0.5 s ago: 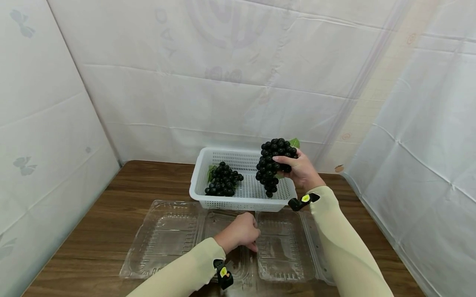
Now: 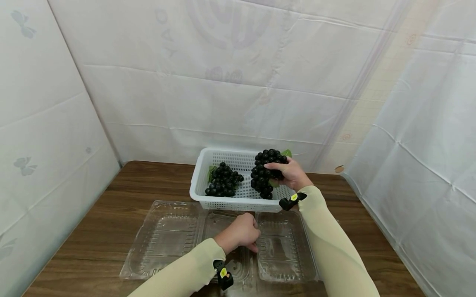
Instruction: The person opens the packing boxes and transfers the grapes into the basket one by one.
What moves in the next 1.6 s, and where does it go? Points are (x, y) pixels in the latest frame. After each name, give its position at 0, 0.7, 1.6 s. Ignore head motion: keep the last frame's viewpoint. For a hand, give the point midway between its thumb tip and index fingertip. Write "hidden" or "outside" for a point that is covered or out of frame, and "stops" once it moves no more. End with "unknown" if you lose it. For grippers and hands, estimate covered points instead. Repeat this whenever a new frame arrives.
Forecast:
bunch of dark grapes with green leaf: (267, 171) (259, 176) (255, 182)
right hand: (266, 160) (261, 165) (255, 172)

